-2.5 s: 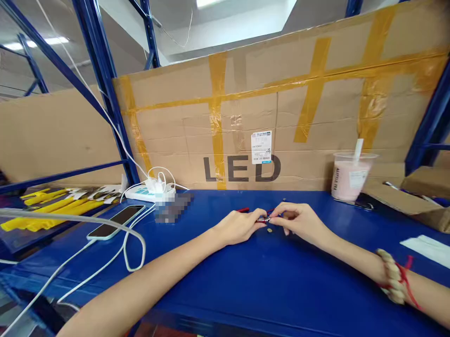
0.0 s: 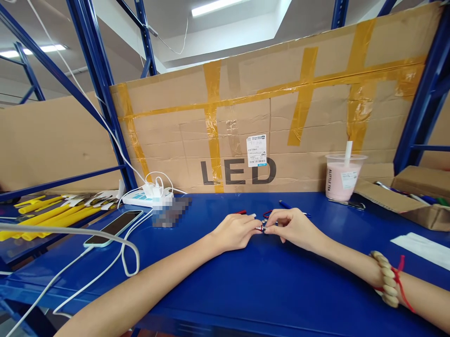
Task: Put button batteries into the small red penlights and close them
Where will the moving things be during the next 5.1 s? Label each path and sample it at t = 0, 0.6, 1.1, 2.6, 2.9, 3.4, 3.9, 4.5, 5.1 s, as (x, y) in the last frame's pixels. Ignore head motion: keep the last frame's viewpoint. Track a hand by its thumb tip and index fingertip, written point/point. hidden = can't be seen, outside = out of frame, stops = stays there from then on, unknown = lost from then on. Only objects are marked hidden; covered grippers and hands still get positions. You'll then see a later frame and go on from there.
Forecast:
silver penlight end cap with keychain: (264, 227) (265, 225) (277, 220) (261, 220) stops
left hand: (259, 230)/(258, 230) (258, 225)/(265, 219) (257, 220)/(259, 217) (256, 223)/(257, 219) (256, 222)/(257, 219) (256, 223)/(257, 220) (256, 223)/(257, 220) (257, 225)/(253, 223) (257, 226)/(252, 223)
right hand: (261, 230)/(267, 232) (261, 227)/(266, 235) (260, 221)/(259, 223) stops

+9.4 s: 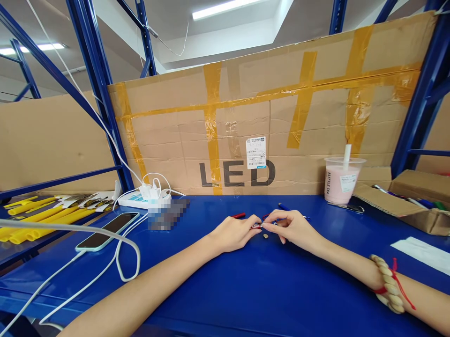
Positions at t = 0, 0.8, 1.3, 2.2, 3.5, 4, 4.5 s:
small red penlight body: (255, 226) (256, 226) (258, 230) (258, 232) (258, 229) (259, 234) (259, 236)
left hand: (259, 231)/(258, 224) (260, 231)/(259, 224) (259, 234)/(256, 231) (260, 235)/(256, 235) (259, 232)/(258, 232) stops
right hand: (262, 225)/(264, 228) (261, 224)/(264, 228) (262, 230)/(265, 231) (268, 229)/(269, 243) (267, 230)/(266, 237) (267, 234)/(267, 244) (264, 235)/(274, 254)

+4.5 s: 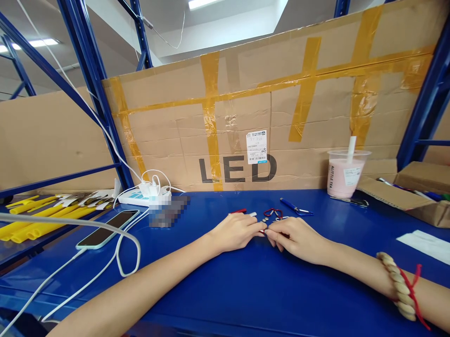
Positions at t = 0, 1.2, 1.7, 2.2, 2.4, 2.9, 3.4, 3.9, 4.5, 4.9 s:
small red penlight body: (260, 231) (256, 215) (258, 221) (259, 226) (259, 226) (258, 220) (256, 215) (256, 215) (259, 220) (259, 222)
silver penlight end cap with keychain: hidden (276, 219) (264, 221) (265, 224) (264, 223) (263, 220) (276, 216) (263, 215) (264, 219) (265, 222)
left hand: (264, 234)/(262, 229) (255, 216)/(260, 213) (259, 222)/(261, 221) (260, 228)/(259, 229) (259, 228)/(263, 224) (258, 220)/(261, 218) (255, 216)/(259, 214) (256, 217)/(259, 215) (259, 223)/(262, 222) (260, 226)/(261, 223)
right hand: (266, 230)/(276, 250) (263, 221)/(263, 214) (268, 218)/(266, 221) (265, 222)/(268, 230) (261, 224)/(267, 233) (260, 221)/(264, 227) (261, 220)/(264, 220) (264, 217)/(265, 215) (264, 219)/(267, 222) (265, 219)/(268, 225)

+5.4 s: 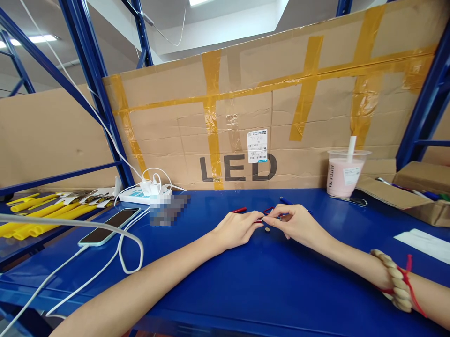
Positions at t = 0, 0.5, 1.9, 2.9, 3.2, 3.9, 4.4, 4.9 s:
left hand: (260, 223)/(263, 219) (261, 221)/(263, 219) (260, 218)/(260, 218) (263, 224)/(268, 226) (262, 226)/(269, 228) (261, 223)/(267, 223) stops
right hand: (262, 219)/(267, 225) (261, 216)/(265, 226) (265, 214)/(267, 218) (266, 222)/(272, 229) (265, 224)/(270, 234) (263, 218)/(271, 236) (262, 218)/(269, 233) (261, 218)/(267, 232)

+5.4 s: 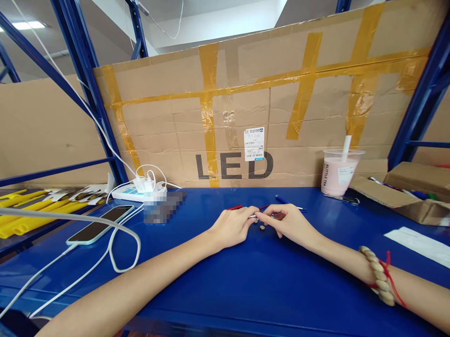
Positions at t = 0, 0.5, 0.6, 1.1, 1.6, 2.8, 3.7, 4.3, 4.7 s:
right hand: (256, 216)/(262, 224) (255, 216)/(261, 222) (256, 216)/(261, 222) (256, 218)/(262, 222) (256, 220)/(261, 220) (256, 222)/(260, 227) (255, 223)/(260, 229) (255, 223)/(261, 227) (257, 217)/(259, 211)

